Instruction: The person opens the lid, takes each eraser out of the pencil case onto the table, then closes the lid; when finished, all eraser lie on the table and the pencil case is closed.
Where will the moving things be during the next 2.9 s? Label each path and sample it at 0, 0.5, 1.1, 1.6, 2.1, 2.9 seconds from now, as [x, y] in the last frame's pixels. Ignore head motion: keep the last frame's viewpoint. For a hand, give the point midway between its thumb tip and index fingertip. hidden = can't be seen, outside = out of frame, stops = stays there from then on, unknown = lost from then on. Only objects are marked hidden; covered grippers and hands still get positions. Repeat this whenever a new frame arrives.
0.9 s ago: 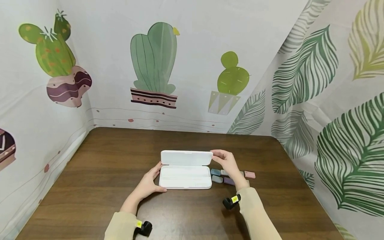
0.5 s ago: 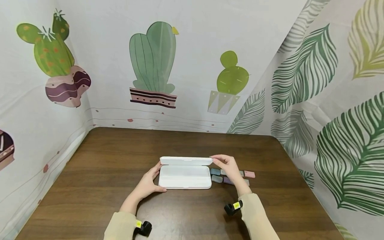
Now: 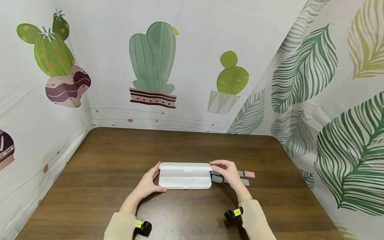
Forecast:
right hand: [212, 166] [211, 172] [210, 175] stops

